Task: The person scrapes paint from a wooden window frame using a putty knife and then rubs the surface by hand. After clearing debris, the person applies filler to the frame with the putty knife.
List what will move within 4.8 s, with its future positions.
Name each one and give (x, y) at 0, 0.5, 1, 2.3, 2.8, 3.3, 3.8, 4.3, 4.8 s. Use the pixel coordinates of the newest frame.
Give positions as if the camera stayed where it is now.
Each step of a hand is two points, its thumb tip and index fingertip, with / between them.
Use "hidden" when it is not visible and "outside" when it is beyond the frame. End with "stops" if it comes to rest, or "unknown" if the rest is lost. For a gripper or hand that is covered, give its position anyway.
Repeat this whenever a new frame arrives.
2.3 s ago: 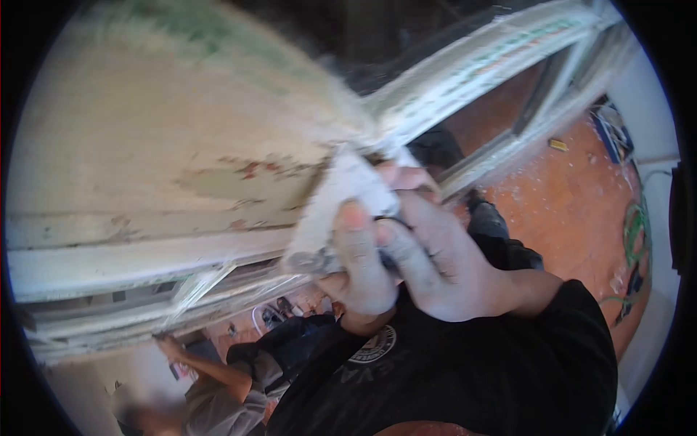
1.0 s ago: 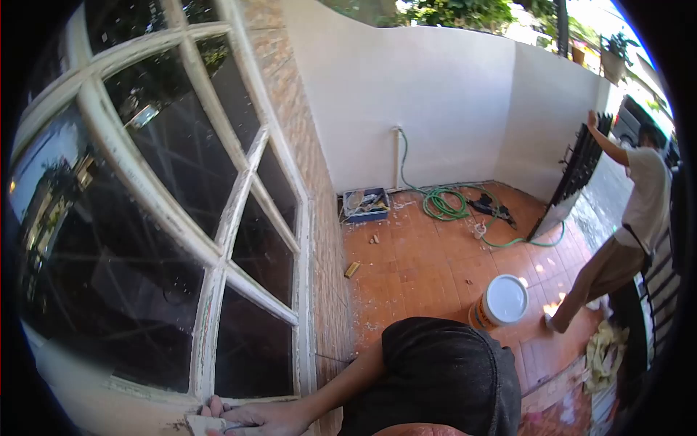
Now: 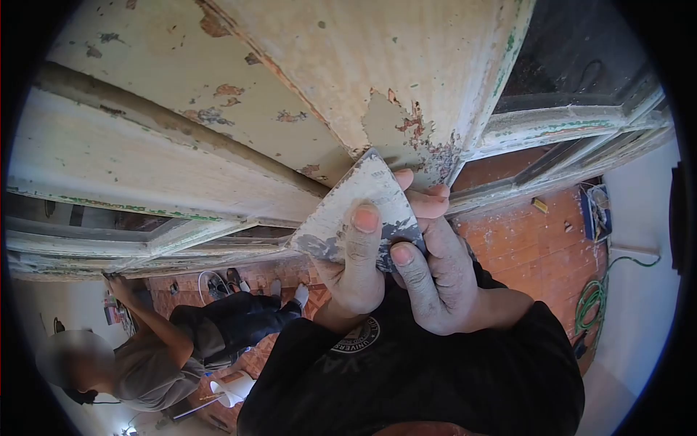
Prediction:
paint-stained metal putty knife: (362, 218) (363, 197) (360, 203) (362, 209) (362, 210) (360, 209) (352, 208) (346, 208) (355, 207)
left hand: (363, 222)/(399, 173) (351, 213)/(396, 160) (362, 213)/(406, 169) (353, 215)/(400, 175) (359, 219)/(401, 176) (348, 215)/(405, 175) (348, 218)/(396, 177) (353, 219)/(404, 179) (336, 223)/(385, 173)
right hand: (398, 255)/(388, 212) (403, 239)/(405, 183) (404, 240)/(400, 192) (401, 247)/(397, 215) (400, 249)/(396, 208) (396, 246)/(391, 215) (387, 243)/(381, 204) stops

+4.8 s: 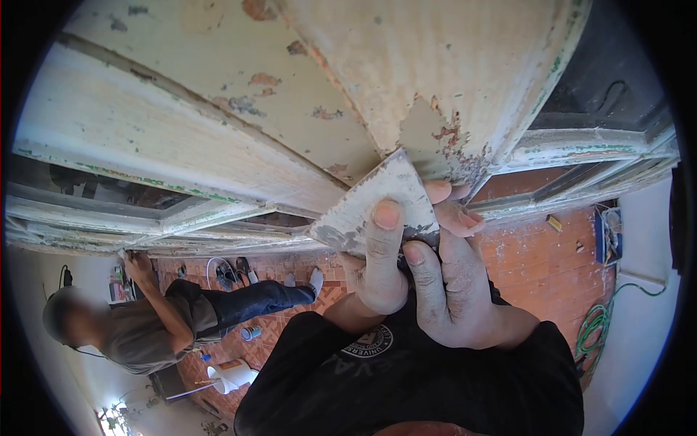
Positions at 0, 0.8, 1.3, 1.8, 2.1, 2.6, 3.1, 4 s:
paint-stained metal putty knife: (381, 209) (378, 208) (393, 211) (351, 290) (373, 277) (415, 217) (416, 203) (418, 187)
left hand: (361, 224)/(414, 178) (360, 221)/(415, 183) (388, 220)/(436, 183) (338, 302)/(375, 249) (413, 289)/(428, 240) (408, 224)/(286, 195) (431, 260)/(423, 275) (420, 252)/(413, 249)
right hand: (412, 252)/(411, 209) (407, 251)/(409, 200) (413, 252)/(411, 225) (455, 236)/(436, 236) (423, 288)/(412, 263) (450, 236)/(459, 163) (473, 166)/(359, 182) (475, 155)/(347, 220)

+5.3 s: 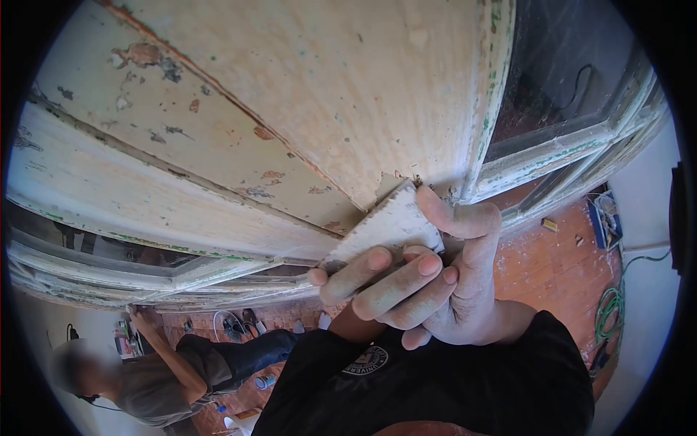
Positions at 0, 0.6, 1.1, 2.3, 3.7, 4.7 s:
left hand: (413, 300)/(404, 285) (416, 306)/(408, 284) (430, 311)/(426, 284) (442, 312)/(439, 271) (431, 309)/(442, 235) (477, 242)/(465, 203)
right hand: (399, 202)/(333, 277) (410, 194)/(350, 278) (420, 182)/(365, 272) (428, 177)/(361, 277) (511, 253)/(504, 244) (585, 254)/(577, 230)

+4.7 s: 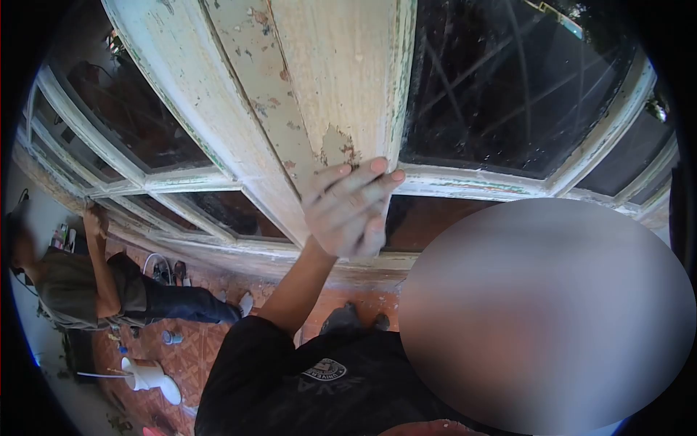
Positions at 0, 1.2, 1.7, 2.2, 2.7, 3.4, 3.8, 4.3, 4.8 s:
paint-stained metal putty knife: hidden (339, 212) (345, 201) (346, 205) (352, 208) (348, 206) (349, 195) (345, 206) (323, 191)
left hand: (385, 209)/(388, 185) (346, 203)/(369, 194) (350, 199)/(378, 187) (354, 204)/(378, 195) (359, 204)/(383, 198) (356, 206)/(377, 198) (354, 198)/(384, 190) (352, 201)/(385, 195) (326, 191)/(360, 186)
right hand: (492, 282)/(491, 262) (355, 255)/(349, 242) (358, 246)/(353, 227) (359, 247)/(352, 240) (360, 247)/(352, 236) (359, 240)/(355, 225) (365, 233)/(357, 212) (360, 241)/(352, 220) (345, 237)/(333, 215)

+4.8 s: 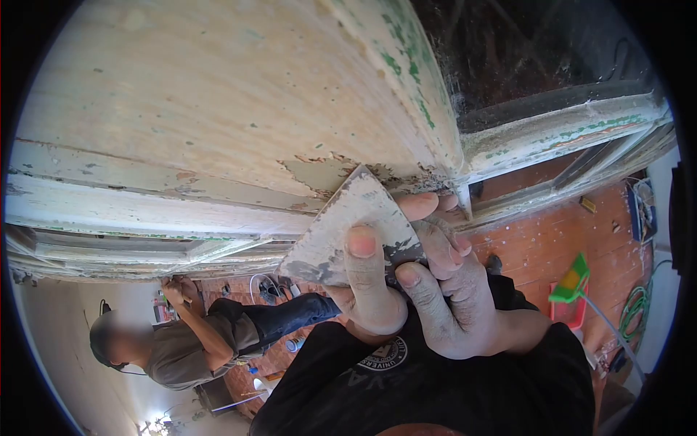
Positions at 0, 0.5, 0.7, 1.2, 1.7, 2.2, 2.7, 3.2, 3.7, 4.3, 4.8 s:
paint-stained metal putty knife: (355, 232) (358, 229) (363, 230) (362, 229) (353, 234) (351, 233) (345, 232) (350, 231) (339, 230) (336, 223) (385, 259)
left hand: (353, 246)/(409, 200) (362, 242)/(428, 197) (347, 243)/(424, 192) (344, 242)/(422, 190) (346, 243)/(415, 196) (341, 240)/(412, 195) (332, 242)/(410, 197) (339, 239)/(411, 202) (310, 235)/(399, 188) (325, 237)/(411, 187) (409, 273)/(444, 227)
right hand: (413, 279)/(386, 251) (417, 276)/(394, 255) (415, 275)/(390, 255) (414, 278)/(391, 250) (409, 273)/(392, 277) (399, 271)/(379, 263) (399, 271)/(381, 263) (396, 272)/(381, 269) (389, 270)/(374, 257) (394, 268)/(381, 249) (414, 280)/(403, 259)

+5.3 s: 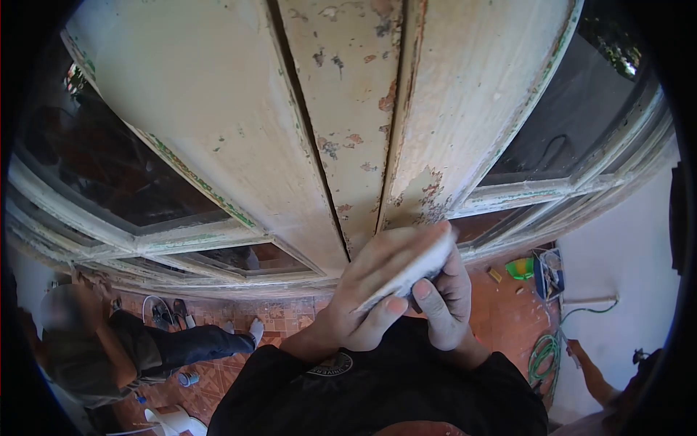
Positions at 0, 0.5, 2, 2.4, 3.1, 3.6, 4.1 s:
paint-stained metal putty knife: (412, 275) (406, 285) (469, 203) (468, 207) (466, 199) (474, 204) (474, 203)
left hand: (414, 301)/(437, 240) (411, 296)/(429, 255) (445, 256)/(466, 225) (443, 258)/(464, 225) (440, 260)/(463, 222) stops
right hand: (422, 287)/(418, 261) (408, 293)/(405, 265) (479, 238)/(479, 203) (476, 238)/(477, 202) (468, 240)/(475, 199) (476, 240)/(484, 203) (478, 239)/(483, 200)

